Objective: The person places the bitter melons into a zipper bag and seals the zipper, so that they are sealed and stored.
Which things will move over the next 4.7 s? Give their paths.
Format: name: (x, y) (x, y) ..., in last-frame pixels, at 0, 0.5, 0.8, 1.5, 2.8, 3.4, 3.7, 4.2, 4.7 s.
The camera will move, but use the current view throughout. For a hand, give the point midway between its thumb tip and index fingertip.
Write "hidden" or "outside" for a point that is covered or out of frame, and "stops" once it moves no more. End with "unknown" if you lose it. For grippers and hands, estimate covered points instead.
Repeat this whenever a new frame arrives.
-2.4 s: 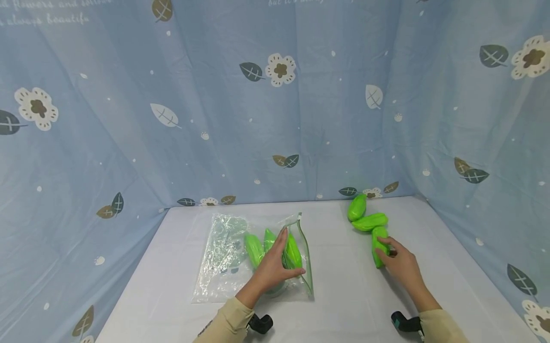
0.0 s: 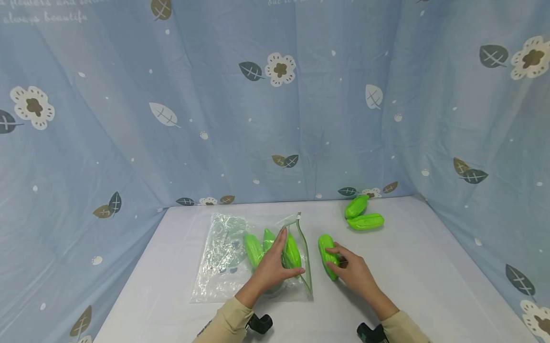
green bitter melon: (328, 257) (328, 257) (326, 258) (327, 257) (321, 259) (315, 259) (311, 258) (308, 256) (307, 256)
right hand: (325, 259) (324, 258) (324, 258) (323, 258) (318, 261) (312, 262) (309, 261) (305, 257) (305, 255)

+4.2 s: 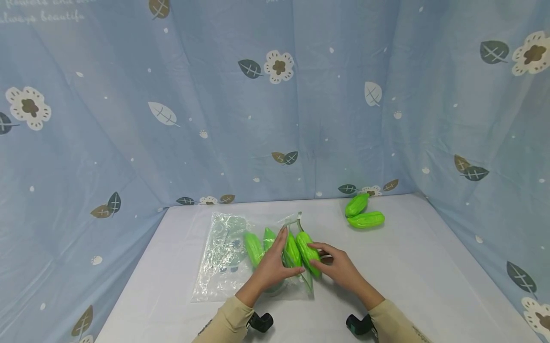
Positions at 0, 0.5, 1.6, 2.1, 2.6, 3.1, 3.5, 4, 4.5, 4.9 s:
green bitter melon: (308, 254) (308, 254) (307, 255) (306, 254) (304, 253) (302, 254) (300, 254) (298, 252) stops
right hand: (306, 256) (306, 254) (306, 253) (305, 254) (304, 251) (302, 253) (300, 254) (298, 254) (293, 253) (292, 252)

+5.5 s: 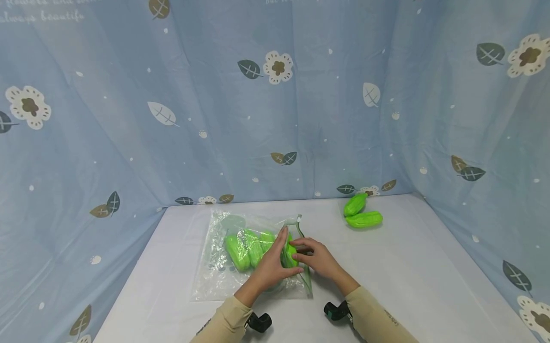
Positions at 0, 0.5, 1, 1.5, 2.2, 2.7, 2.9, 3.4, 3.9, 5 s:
right hand: (288, 252) (289, 251) (295, 248) (305, 246) (321, 244) (334, 238) (340, 235) (350, 231) (361, 227) (361, 219)

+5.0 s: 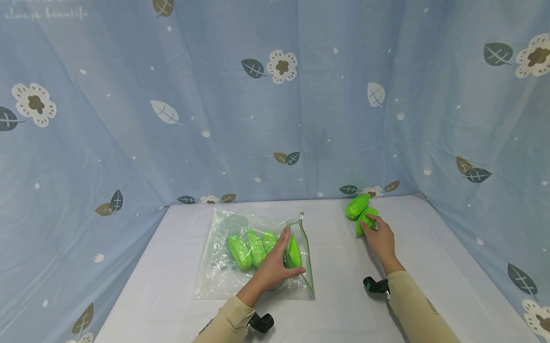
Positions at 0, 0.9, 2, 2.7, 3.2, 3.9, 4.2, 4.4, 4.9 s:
green bitter melon: (366, 221) (365, 226) (357, 238) (352, 244) (347, 248) (340, 250) (335, 252) stops
right hand: (364, 220) (362, 225) (354, 240) (349, 246) (345, 250) (337, 253) (333, 255) stops

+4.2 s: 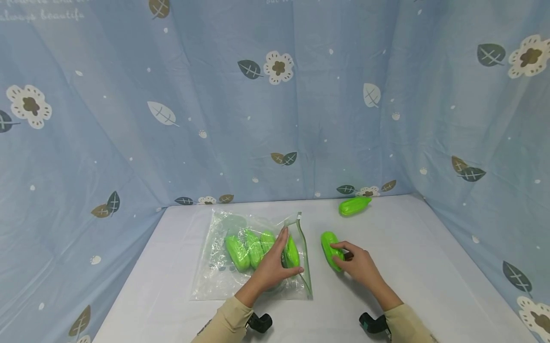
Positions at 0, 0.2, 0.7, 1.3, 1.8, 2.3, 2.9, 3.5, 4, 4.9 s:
green bitter melon: (333, 252) (330, 252) (330, 252) (325, 254) (324, 254) (324, 254) (321, 255) (315, 255) (312, 256) (306, 253)
right hand: (330, 254) (328, 255) (327, 255) (321, 256) (321, 256) (320, 256) (318, 257) (312, 258) (309, 259) (304, 255)

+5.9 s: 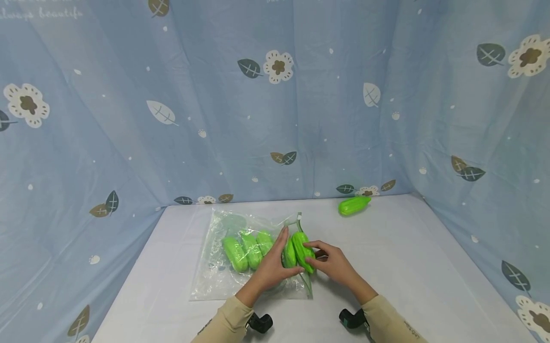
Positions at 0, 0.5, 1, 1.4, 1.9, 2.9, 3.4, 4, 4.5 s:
green bitter melon: (303, 252) (301, 253) (299, 253) (298, 252) (295, 251) stops
right hand: (302, 254) (299, 253) (299, 252) (296, 252) (293, 253) (288, 252) (289, 253) (291, 254) (300, 250)

